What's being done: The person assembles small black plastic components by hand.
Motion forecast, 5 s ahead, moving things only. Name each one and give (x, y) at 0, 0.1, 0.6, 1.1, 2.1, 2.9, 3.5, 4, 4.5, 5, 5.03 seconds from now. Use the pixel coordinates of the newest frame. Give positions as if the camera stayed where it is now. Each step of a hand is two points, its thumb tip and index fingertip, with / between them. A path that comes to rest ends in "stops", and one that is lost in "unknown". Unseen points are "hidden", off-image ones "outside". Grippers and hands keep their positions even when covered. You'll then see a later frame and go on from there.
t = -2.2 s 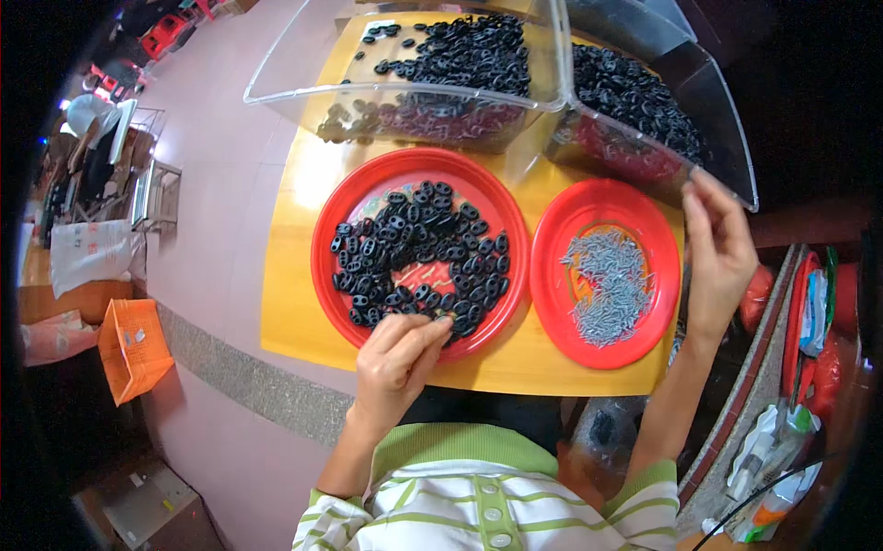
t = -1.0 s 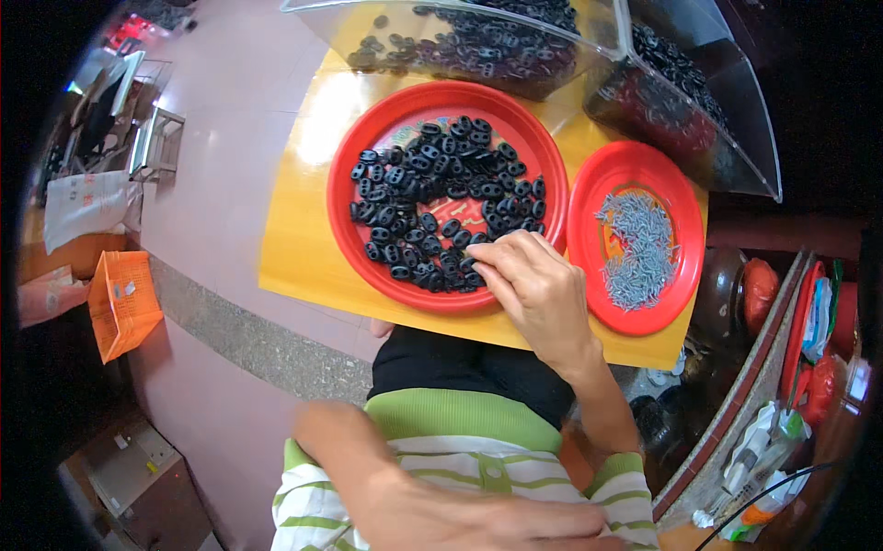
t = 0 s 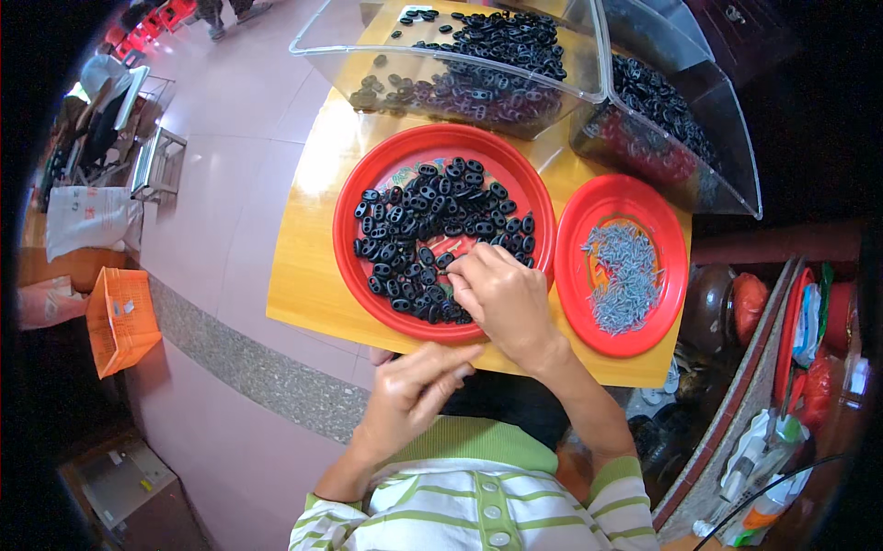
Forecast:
small black plastic insert: hidden hidden (495, 367) (532, 364) (525, 333) (503, 325) (502, 324) (507, 322) (509, 310) (507, 299) (507, 299)
small metal spring: hidden hidden hidden hidden (569, 302) (511, 333) (512, 328) (516, 327) (519, 313) hidden hidden
left hand: (463, 376)/(477, 351) (439, 342)/(453, 325) (484, 356)/(492, 361) (527, 368)/(529, 363) (522, 337)/(528, 326) (495, 332)/(500, 325) (492, 330)/(500, 321) (499, 330)/(510, 318) (502, 318)/(512, 306) (497, 307)/(505, 294) (497, 307)/(504, 294)
right hand: (458, 279)/(461, 270) (467, 287)/(466, 280) (523, 380)/(517, 355) (588, 276)/(593, 265) (582, 310)/(586, 303) (526, 338)/(526, 327) (527, 334)/(526, 323) (526, 334)/(532, 324) (534, 319)/(536, 308) (525, 309)/(525, 302) (527, 308)/(527, 299)

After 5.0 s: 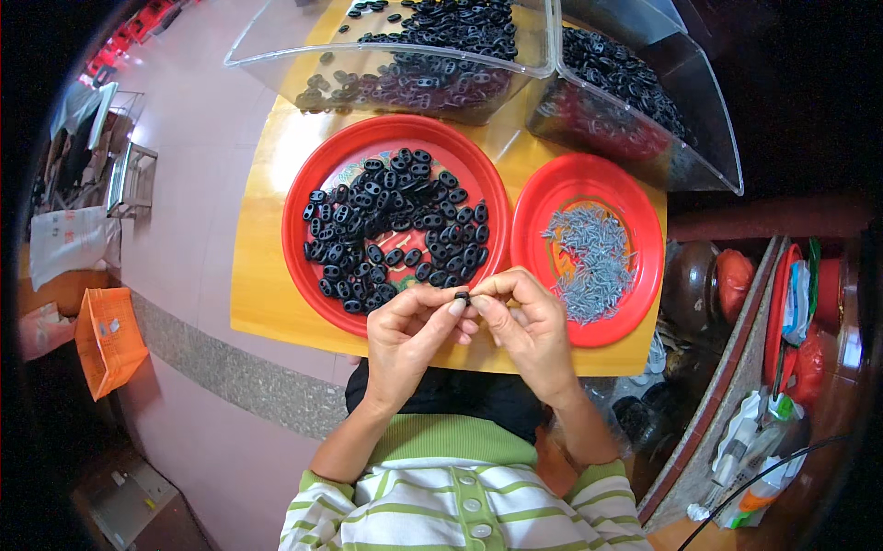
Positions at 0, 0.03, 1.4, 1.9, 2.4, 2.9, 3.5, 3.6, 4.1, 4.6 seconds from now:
small black plastic insert: (462, 296) (462, 297) (457, 305) (449, 296) (448, 295) (448, 293) (443, 291) stops
black oval plastic housing: hidden hidden hidden (468, 238) (486, 281) (492, 287) (467, 281) (465, 281) (454, 279) (454, 285)
right hand: (480, 306)/(480, 299) (482, 306)/(482, 296) (457, 246)/(466, 220) (474, 252)/(473, 224) (491, 295)/(489, 263) (498, 297)/(493, 275) (485, 286)/(480, 272) (487, 284)/(483, 272) (472, 292)/(471, 269) (467, 297)/(461, 275)

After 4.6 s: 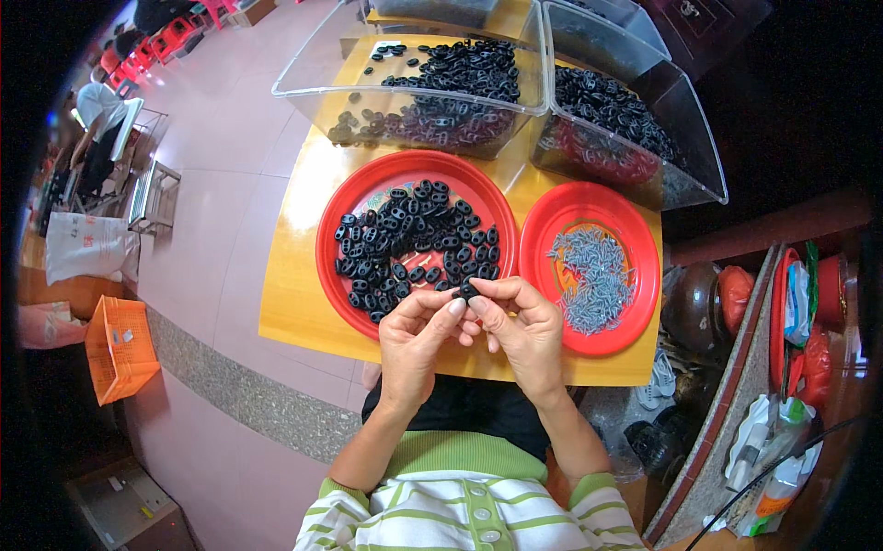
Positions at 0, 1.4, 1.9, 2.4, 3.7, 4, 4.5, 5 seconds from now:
black oval plastic housing: (469, 292) (470, 316) (477, 325) (587, 201) hidden hidden hidden hidden
small black plastic insert: hidden hidden hidden hidden (440, 231) (436, 250) (465, 308) (493, 319)
left hand: (453, 304)/(459, 297) (460, 329)/(461, 299) (468, 337)/(460, 321) (435, 318)/(432, 287) (428, 239)/(430, 232) (423, 253)/(426, 250) (459, 316)/(457, 292) (489, 325)/(492, 313)
right hand: (481, 302)/(475, 283) (482, 336)/(482, 303) (488, 342)/(488, 312) (586, 219)/(594, 191) (565, 271)/(566, 263) (556, 265)/(560, 258) (575, 264)/(576, 256) (582, 273)/(584, 270)

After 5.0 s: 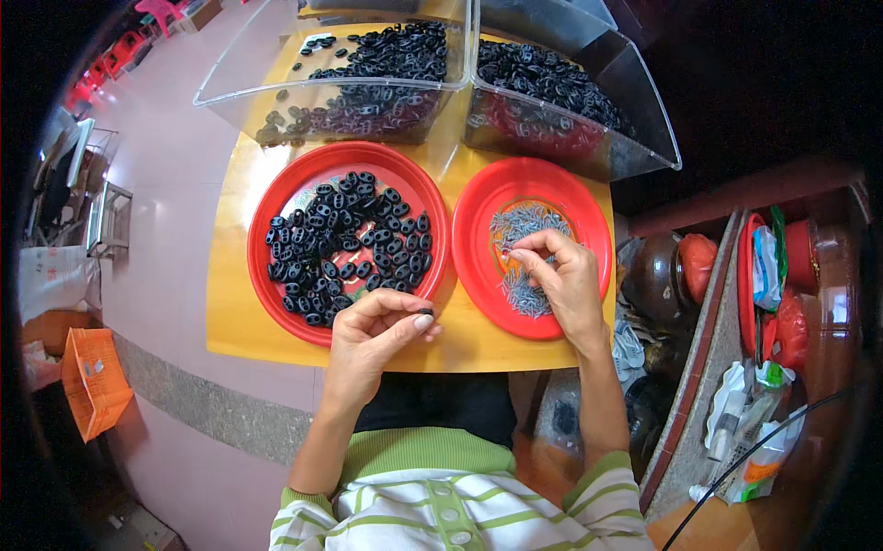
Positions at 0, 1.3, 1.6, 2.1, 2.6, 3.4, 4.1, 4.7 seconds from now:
small black plastic insert: (425, 313) (416, 300) (412, 305) (417, 305) (402, 297) (376, 303) (379, 310) (365, 305)
small metal spring: (505, 252) (434, 297) (421, 304) (423, 305) (412, 300) hidden hidden hidden
black oval plastic housing: hidden hidden hidden hidden hidden hidden (354, 252) (382, 267)
left hand: (421, 320)/(423, 307) (411, 305)/(419, 296) (403, 309)/(414, 303) (409, 312)/(420, 301) (396, 306)/(405, 296) (371, 311)/(378, 295) (372, 316)/(381, 303) (360, 312)/(368, 300)
right hand: (520, 255)/(523, 252) (451, 297)/(447, 290) (436, 307)/(435, 298) (434, 307)/(435, 301) (428, 307)/(424, 294) (400, 266)/(398, 256) (360, 256)/(364, 242) (394, 274)/(390, 257)

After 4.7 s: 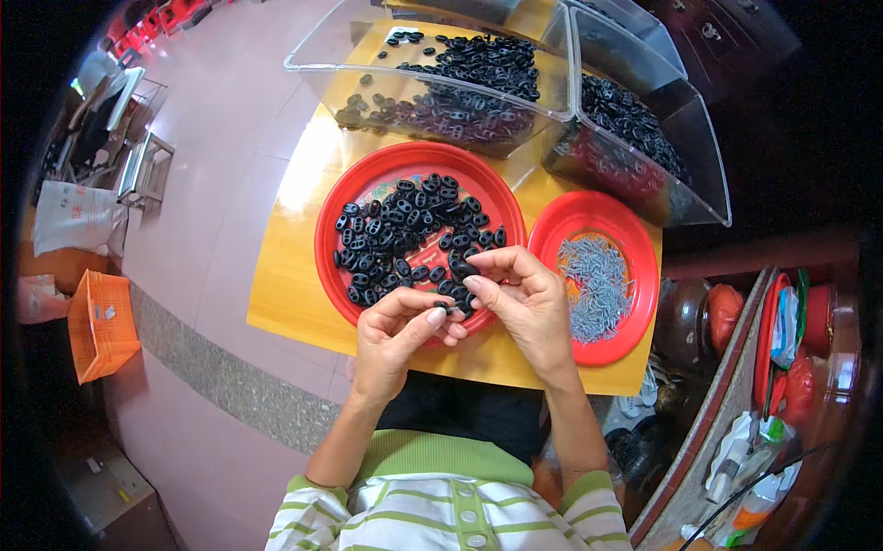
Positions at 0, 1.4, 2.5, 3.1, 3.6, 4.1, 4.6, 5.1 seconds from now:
small black plastic insert: (441, 306) (480, 292) (473, 288) (469, 285) (470, 286) (466, 283) hidden hidden
black oval plastic housing: (465, 271) (500, 287) (486, 286) (485, 282) (484, 281) (476, 280) (466, 282) (483, 303)
left hand: (435, 312)/(445, 302) (476, 300)/(479, 289) (470, 297)/(478, 287) (463, 296)/(468, 283) (465, 295)/(472, 286) (462, 297)/(467, 284) (445, 284)/(456, 286) (471, 315)/(480, 287)
right hand: (477, 281)/(475, 264) (513, 301)/(511, 283) (501, 296)/(498, 278) (501, 292)/(497, 274) (501, 293)/(494, 273) (490, 292)/(486, 275) (468, 313)/(483, 271) (485, 323)/(493, 299)

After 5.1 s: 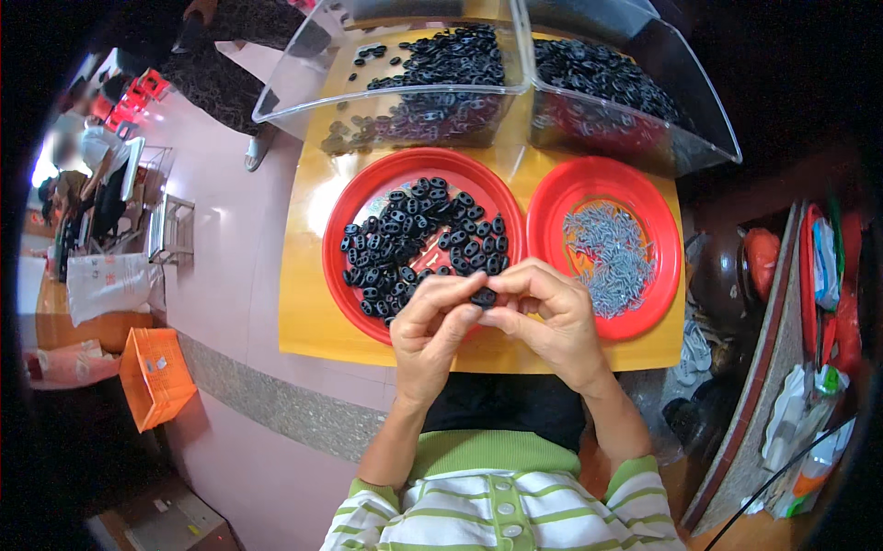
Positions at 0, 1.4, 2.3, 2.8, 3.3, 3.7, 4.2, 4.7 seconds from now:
left hand: (475, 310)/(477, 281) (422, 253)/(411, 240) (418, 266)/(411, 252) (435, 250)/(422, 245) (443, 254)/(434, 249) (449, 256)/(441, 242) (453, 257)/(447, 248) (523, 329)/(527, 311)
right hand: (488, 317)/(492, 291) (671, 94)/(677, 66) (585, 259)/(586, 244) (581, 251)/(587, 244) (582, 256)/(591, 255) (581, 258)/(588, 255) (580, 265)/(588, 259) (594, 256)/(597, 253)

